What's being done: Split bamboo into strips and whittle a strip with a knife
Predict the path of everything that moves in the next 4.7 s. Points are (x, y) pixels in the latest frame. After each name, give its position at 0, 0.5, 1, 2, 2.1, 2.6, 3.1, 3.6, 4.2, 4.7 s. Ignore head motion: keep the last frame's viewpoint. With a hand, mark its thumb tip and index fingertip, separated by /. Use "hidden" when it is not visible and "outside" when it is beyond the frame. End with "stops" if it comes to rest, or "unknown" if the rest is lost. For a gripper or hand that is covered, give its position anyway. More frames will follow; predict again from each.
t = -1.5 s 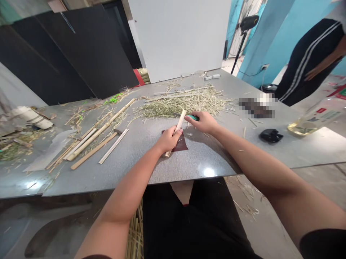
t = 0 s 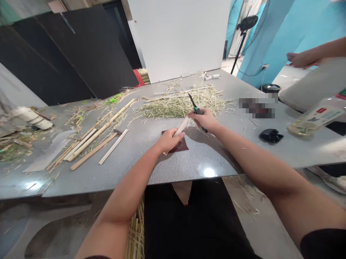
pale bamboo strip: (180, 130) (177, 124) (192, 148) (198, 155) (198, 155) (201, 156) (202, 159) (201, 158) (205, 152) (203, 142)
green-handled utility knife: (197, 111) (202, 108) (193, 117) (189, 122) (189, 123) (188, 125) (189, 125) (189, 124) (191, 122) (192, 119)
left hand: (186, 133)/(180, 138) (163, 116)/(187, 124) (186, 139)/(187, 130) (187, 141)/(191, 134) (187, 141)/(190, 135) (190, 142)/(190, 137) (189, 142)/(192, 138) (190, 144)/(193, 136) (188, 142)/(189, 140) (187, 139)/(184, 139)
right hand: (187, 115)/(191, 116) (193, 109)/(198, 113) (185, 121)/(191, 123) (183, 128)/(191, 130) (184, 129)/(190, 131) (185, 132)/(190, 134) (184, 133)/(187, 135) (182, 131)/(193, 131) (184, 126)/(187, 129) (184, 124)/(187, 126)

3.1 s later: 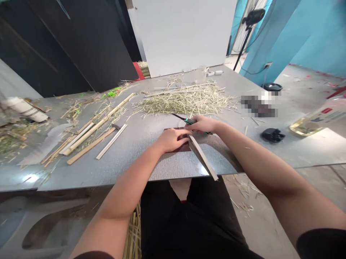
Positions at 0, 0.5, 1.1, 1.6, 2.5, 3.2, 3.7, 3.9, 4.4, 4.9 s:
pale bamboo strip: (202, 156) (201, 156) (205, 150) (204, 140) (204, 141) (201, 139) (201, 139) (201, 139) (199, 137) (198, 136)
left hand: (190, 139)/(192, 135) (191, 141)/(194, 133) (189, 139)/(189, 137) (188, 136)/(184, 135) (190, 135)/(185, 136) (190, 137)/(185, 138) (190, 137)/(188, 139) (192, 139)/(187, 141) (190, 136)/(186, 140) (193, 139)/(184, 141)
right hand: (185, 130)/(188, 132) (183, 127)/(194, 128) (185, 123)/(188, 126) (185, 121)/(188, 123) (186, 131)/(189, 132) stops

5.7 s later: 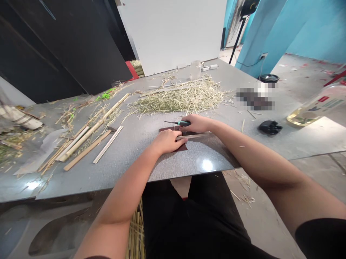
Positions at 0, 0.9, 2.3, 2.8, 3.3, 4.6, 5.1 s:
pale bamboo strip: (193, 136) (192, 137) (181, 109) (181, 111) (180, 117) hidden (181, 109)
green-handled utility knife: (182, 123) (182, 122) (191, 107) (187, 113) (183, 119) stops
left hand: (188, 139)/(180, 142) (188, 139)/(180, 143) (177, 121)/(176, 129) (180, 123)/(178, 129) (182, 127)/(179, 131) unknown
right hand: (180, 131)/(184, 129) (178, 127)/(186, 127) (182, 106)/(194, 113) (177, 115)/(184, 119) (176, 123)/(188, 125) (175, 118)/(192, 122) (175, 119)/(192, 122)

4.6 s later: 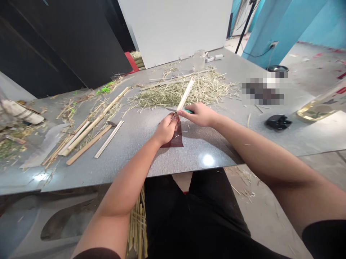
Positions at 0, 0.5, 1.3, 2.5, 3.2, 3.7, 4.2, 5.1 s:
pale bamboo strip: hidden (183, 103) (182, 111) (182, 115) (182, 113) (184, 108) (185, 109) (179, 106)
right hand: (177, 112)/(194, 117) (177, 113)/(194, 116) (177, 117)/(191, 122) (177, 120)/(188, 124) (177, 118)/(188, 123) (176, 115)/(188, 121) (178, 111)/(189, 122) (177, 116)/(187, 117)

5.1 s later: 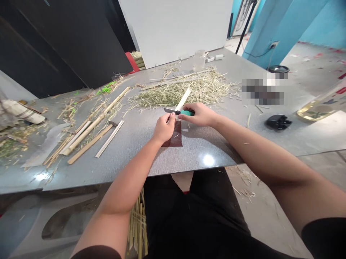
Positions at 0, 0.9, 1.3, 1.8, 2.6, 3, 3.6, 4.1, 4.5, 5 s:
pale bamboo strip: (180, 106) (181, 103) (181, 103) (182, 103) (182, 106) (180, 117) (180, 118) (181, 111) stops
green-handled utility knife: (184, 112) (191, 103) (189, 108) (190, 106) (190, 107) (189, 114) (189, 114) (190, 109) stops
left hand: (175, 112)/(173, 124) (179, 113)/(176, 123) (179, 114)/(176, 124) (179, 113)/(175, 123) (179, 114)/(175, 124) (180, 124)/(175, 130) (181, 124)/(175, 131) (178, 117)/(175, 126) stops
right hand: (178, 116)/(187, 117) (183, 102)/(197, 111) (179, 109)/(194, 115) (181, 106)/(197, 112) (181, 108)/(198, 112) (181, 116)/(197, 119) (181, 117)/(197, 119) (180, 111)/(197, 115) stops

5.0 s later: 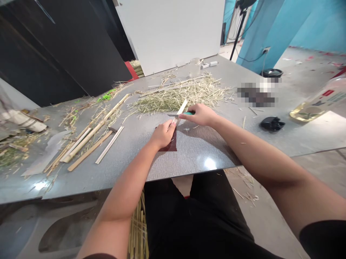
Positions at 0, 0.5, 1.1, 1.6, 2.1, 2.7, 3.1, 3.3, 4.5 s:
green-handled utility knife: (187, 114) (185, 119) (185, 119) (185, 118) (185, 117) (190, 110) (192, 106) (188, 111) (186, 114)
left hand: (176, 122)/(173, 131) (179, 129)/(173, 135) (179, 129)/(172, 135) (180, 128)/(172, 135) (179, 128)/(173, 134) (177, 124)/(173, 133) stops
right hand: (178, 116)/(195, 118) (178, 123)/(193, 123) (177, 123)/(190, 124) (177, 123)/(189, 125) (177, 121)/(187, 124) (182, 112)/(195, 115) (186, 103)/(195, 113) (179, 109)/(191, 118) (182, 109)/(192, 118)

